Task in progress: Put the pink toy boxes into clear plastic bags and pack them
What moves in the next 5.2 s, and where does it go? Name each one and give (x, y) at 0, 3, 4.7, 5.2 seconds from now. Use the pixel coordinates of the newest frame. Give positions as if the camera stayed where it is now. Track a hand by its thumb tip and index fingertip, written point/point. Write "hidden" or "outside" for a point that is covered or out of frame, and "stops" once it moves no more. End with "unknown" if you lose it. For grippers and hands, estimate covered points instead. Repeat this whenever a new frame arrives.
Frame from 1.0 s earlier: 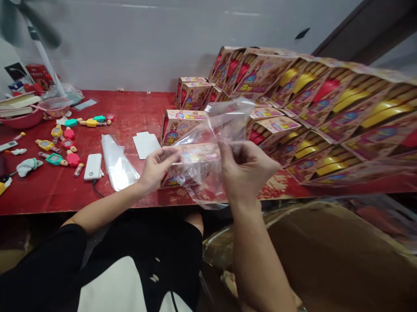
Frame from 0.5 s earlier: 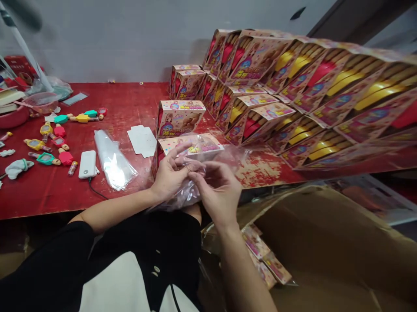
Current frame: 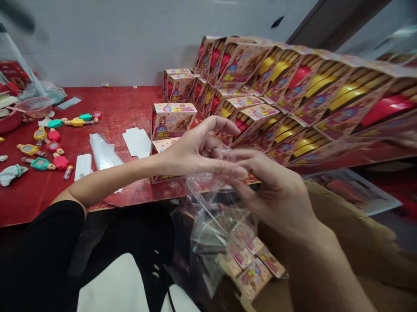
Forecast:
pink toy box: (171, 159) (171, 159) hidden (167, 173)
clear plastic bag: (215, 221) (177, 122) hidden (173, 165)
left hand: (237, 172)/(239, 146) (150, 142)/(148, 140) unknown
right hand: (228, 183)/(231, 189) (213, 142)/(212, 137) unknown

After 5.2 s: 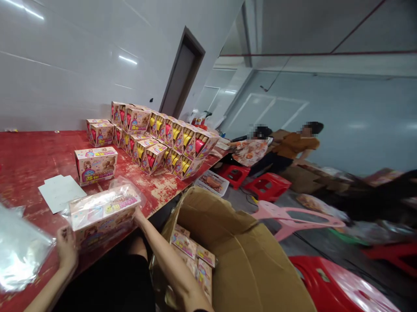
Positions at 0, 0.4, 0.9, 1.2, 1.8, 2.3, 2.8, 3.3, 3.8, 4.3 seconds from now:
clear plastic bag: (108, 211) (104, 212) (95, 215) (96, 218) (88, 220) (88, 218) (67, 234) (61, 233) (74, 223) (60, 236)

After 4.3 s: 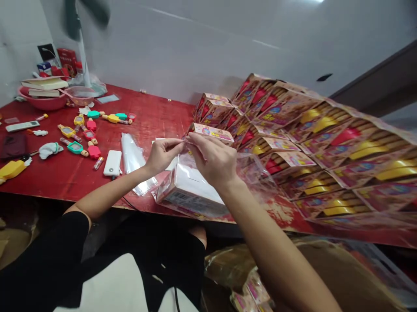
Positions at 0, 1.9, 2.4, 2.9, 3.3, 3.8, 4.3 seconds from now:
pink toy box: (193, 191) (193, 191) (193, 191) (204, 190) (202, 192) (197, 191) (186, 186)
clear plastic bag: (199, 182) (203, 180) (207, 180) (222, 188) (221, 187) (221, 190) (205, 188)
left hand: (192, 144)/(192, 147) (183, 142)/(183, 145) (177, 135)/(181, 134) (200, 216)/(219, 214) (206, 186)/(208, 181) (197, 150)/(197, 160) (176, 182)/(164, 179)
right hand: (191, 147)/(185, 137) (285, 125)/(297, 114) unknown

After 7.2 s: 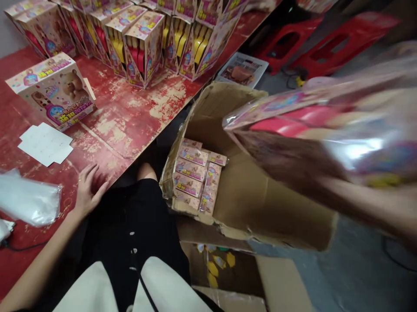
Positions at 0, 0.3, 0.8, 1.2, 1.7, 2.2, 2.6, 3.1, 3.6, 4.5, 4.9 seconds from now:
pink toy box: (53, 93) (53, 93) (53, 93) (65, 98) (101, 142) (92, 146) (65, 150) stops
clear plastic bag: hidden hidden hidden hidden hidden (16, 215) outside (45, 200) (103, 197) (126, 187) (124, 181)
left hand: (108, 183)/(101, 165) (113, 188)/(110, 168) (115, 197)/(111, 176) (59, 104)/(30, 76) (100, 160)/(79, 119) (23, 209)/(32, 209) outside (3, 161)/(13, 181) (94, 202)/(94, 192) (90, 167)/(99, 170) (67, 170)/(74, 166)

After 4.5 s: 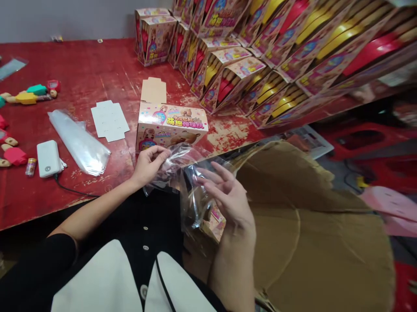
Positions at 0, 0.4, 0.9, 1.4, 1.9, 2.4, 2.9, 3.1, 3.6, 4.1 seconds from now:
clear plastic bag: (186, 182) (189, 177) (201, 188) (193, 207) (167, 231) (170, 226) (198, 231) (209, 218) (194, 224) (231, 10)
left hand: (173, 151)/(168, 156) (156, 144)/(152, 143) (195, 178)/(189, 183) (180, 180)/(170, 163) (184, 210)/(193, 190) (162, 205)/(174, 205) (189, 206)/(194, 162) (186, 183)/(194, 179) (152, 188)/(171, 183) outside
right hand: (210, 182)/(213, 163) (225, 177)/(224, 171) (210, 177)/(212, 172) (233, 182)/(236, 180) (217, 203)/(209, 200) (216, 246)/(193, 245) (249, 235)/(238, 214) (261, 232)/(257, 205) unknown

